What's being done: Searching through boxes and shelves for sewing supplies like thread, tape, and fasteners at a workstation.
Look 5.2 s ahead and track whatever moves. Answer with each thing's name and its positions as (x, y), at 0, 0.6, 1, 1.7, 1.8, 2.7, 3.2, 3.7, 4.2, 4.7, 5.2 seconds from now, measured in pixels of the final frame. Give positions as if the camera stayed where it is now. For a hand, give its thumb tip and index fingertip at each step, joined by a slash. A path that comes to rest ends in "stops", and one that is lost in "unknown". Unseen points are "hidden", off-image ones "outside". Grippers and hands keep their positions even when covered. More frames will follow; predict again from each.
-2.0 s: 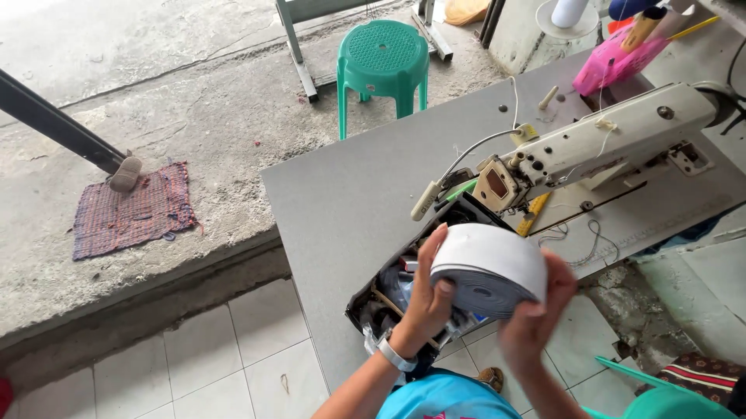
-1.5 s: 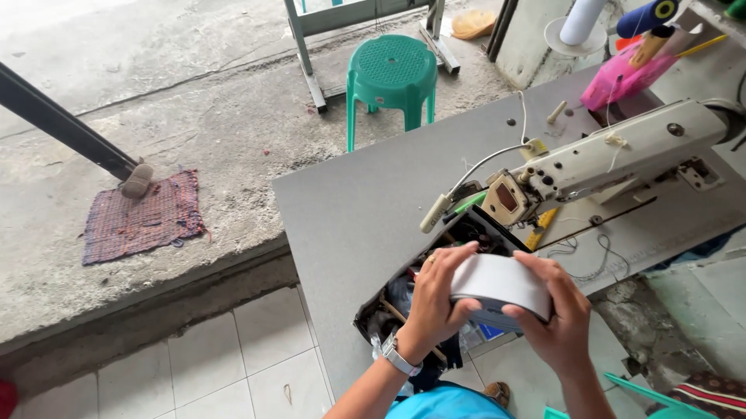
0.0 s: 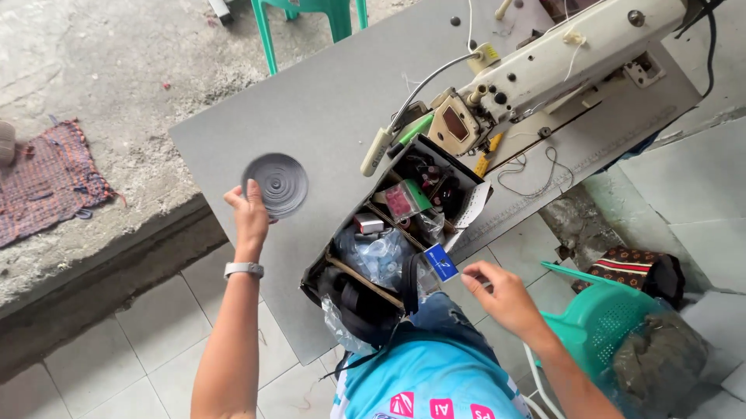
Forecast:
roll of grey-white elastic band: (275, 185) (295, 193) stops
long black zippers: (364, 312) (364, 312) (383, 301) (389, 210) (426, 198) hidden hidden outside outside outside outside
small clear packet with blue label: (432, 267) (432, 267) (432, 267) (432, 267) (432, 267) (462, 256) (433, 256) (411, 257) stops
left hand: (250, 182)/(243, 191) (280, 196)/(261, 189) (362, 322)/(356, 316) (356, 229)/(358, 219) (413, 250)/(403, 231) unknown
right hand: (463, 277)/(463, 272) (420, 270)/(406, 258) (392, 210)/(407, 222) (413, 190)/(417, 203) (412, 192)/(415, 202) (467, 261)/(475, 262) (350, 337)/(348, 286) outside/(415, 411) outside outside outside

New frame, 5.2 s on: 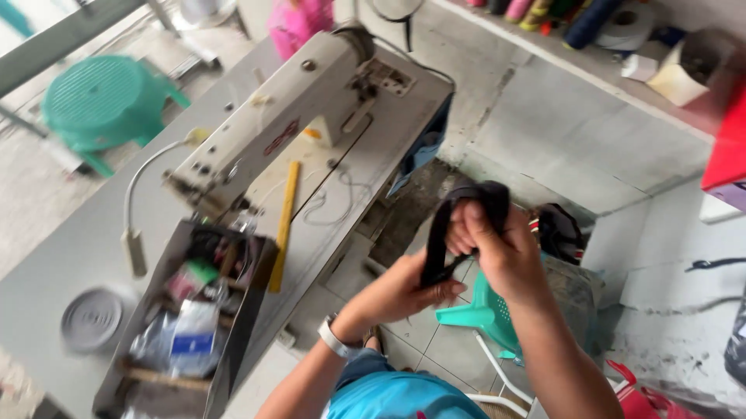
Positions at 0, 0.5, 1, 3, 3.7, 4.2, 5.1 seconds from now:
long black zippers: (457, 221) (578, 221) (658, 177) hidden hidden hidden hidden
left hand: (461, 285)/(448, 264) (556, 185)/(545, 180) (647, 115)/(641, 117) outside/(211, 409) outside outside outside
right hand: (474, 208)/(457, 228) (601, 242)/(598, 242) (670, 208)/(649, 202) (522, 237)/(517, 218) outside/(163, 414) outside outside

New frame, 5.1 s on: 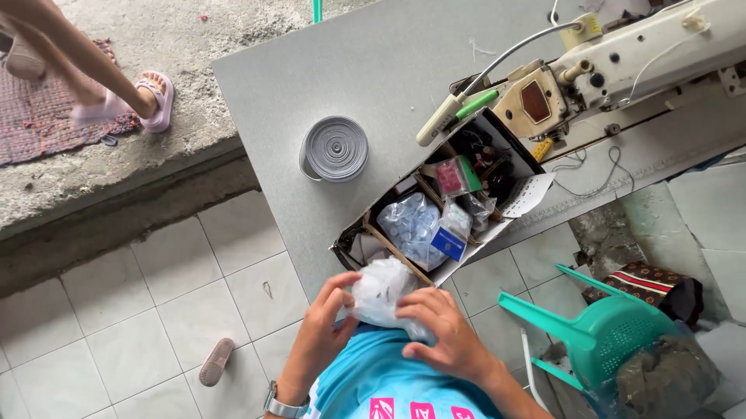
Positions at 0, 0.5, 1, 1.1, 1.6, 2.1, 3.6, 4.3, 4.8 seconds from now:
crumpled white plastic bag: (384, 297) (380, 308) (387, 309) (385, 309) (405, 308) (373, 318) (295, 247) (391, 96) (368, 94)
loose strip of white elastic: (368, 247) (368, 247) (368, 247) (368, 247) (368, 247) (368, 247) (476, 295) (463, 327) (409, 239)
left hand: (354, 313)/(349, 309) (340, 312)/(341, 301) (353, 297)/(357, 289) (350, 298)/(355, 289) (387, 319)/(390, 296) (335, 325)/(341, 317) (276, 236)/(263, 247) (414, 132)/(392, 90) (300, 234)/(313, 207)
right hand: (404, 348)/(397, 320) (378, 306)/(383, 288) (405, 301)/(406, 287) (413, 297)/(411, 283) (411, 300)/(397, 281) (411, 295)/(407, 301) (563, 318)/(559, 327) (526, 362)/(545, 367) (539, 246)/(556, 241)

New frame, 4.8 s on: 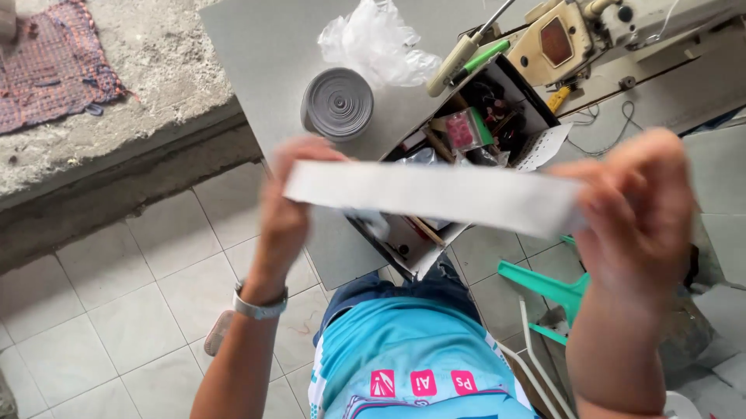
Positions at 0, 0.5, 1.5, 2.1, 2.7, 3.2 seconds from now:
small clear packet with blue label: (465, 192) (465, 192) (465, 192) (480, 189) (522, 195) (544, 187)
loose strip of white elastic: (431, 192) (344, 149) (337, 166) stops
clear bag of pale blue buttons: (417, 161) (417, 161) (417, 161) (417, 161) (417, 161) (455, 191)
left hand: (316, 186)/(328, 158) (321, 186)/(293, 140) (315, 249)/(322, 229) (325, 234)/(337, 219) (360, 231)/(378, 219) (445, 206)/(446, 168)
right hand: (586, 185)/(603, 180) (413, 173)/(409, 166) (407, 254)/(393, 248) (457, 203)/(476, 167) (521, 197)/(513, 191) (548, 187)/(547, 187)

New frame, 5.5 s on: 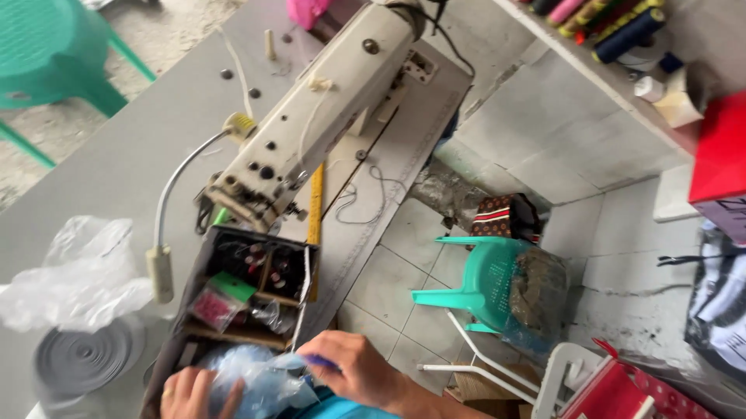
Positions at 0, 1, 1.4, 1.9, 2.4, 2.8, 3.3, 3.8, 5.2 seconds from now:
small clear packet with blue label: (305, 362) (328, 331) (318, 345) (323, 347) (329, 339) (228, 377) (246, 400) (327, 391) (297, 416)
clear bag of pale blue buttons: (249, 379) outside outside outside (236, 377) (208, 380) (236, 377) stops
packet of pink buttons with green label: (223, 301) (223, 301) (223, 301) (223, 301) (223, 301) (223, 301) (223, 301) (295, 389) (288, 403)
roll of masking tape: hidden hidden hidden hidden hidden hidden hidden (238, 309) (258, 374)
left hand: (238, 376)/(217, 380) outside outside outside (262, 398)/(241, 389) (246, 414)/(244, 387) (204, 353)/(214, 337) (297, 387)/(305, 373) (229, 408)/(236, 383)
right hand: (304, 362)/(301, 357) (338, 332)/(334, 332) (325, 346)/(322, 342) (332, 347)/(327, 344) (338, 342)/(335, 339) (235, 365)/(232, 361) (248, 388)/(255, 383) (321, 386)/(318, 383) (294, 386)/(302, 389)

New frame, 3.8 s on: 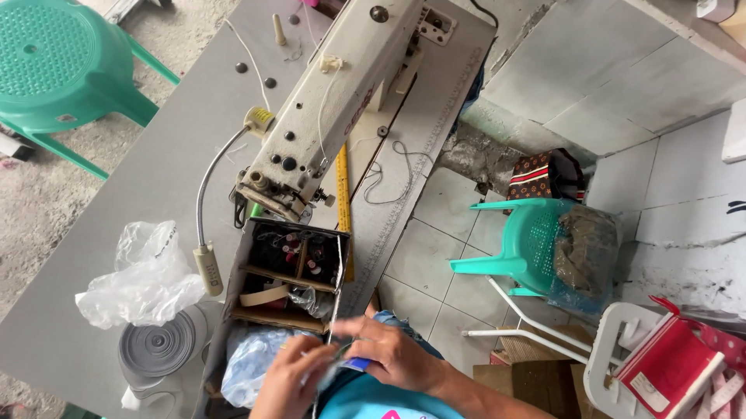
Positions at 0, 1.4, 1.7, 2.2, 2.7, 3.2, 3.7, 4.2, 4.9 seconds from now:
small clear packet with blue label: (356, 364) (329, 388) (380, 301) (359, 227) (400, 237) (409, 248) (413, 250) (408, 250) (385, 252)
packet of pink buttons with green label: (330, 363) (322, 375) (377, 287) hidden hidden hidden hidden hidden hidden
roll of masking tape: (265, 294) (289, 352) (370, 242) (356, 186) stops
small clear bag of dark fasteners: (311, 301) (311, 301) (311, 301) (298, 300) (246, 302) (264, 271) (295, 243) stops
spool of pinkish-red thread: hidden (258, 291) (258, 291) hidden hidden hidden hidden (266, 300) (286, 294)
left hand: (330, 362)/(336, 348) (269, 383)/(272, 361) (222, 349)/(236, 319) (280, 304)/(278, 306) (218, 316)/(224, 320) (246, 287)/(244, 291) (276, 293)/(272, 298) (284, 307)/(269, 276) (280, 302)/(279, 297)
right hand: (350, 360)/(347, 357) (324, 362)/(332, 364) (386, 289)/(376, 283) (364, 220)/(369, 222) (400, 237)/(400, 233) (411, 247)/(411, 242) (414, 248)/(412, 245) (409, 248)/(407, 245) (389, 248)/(386, 243)

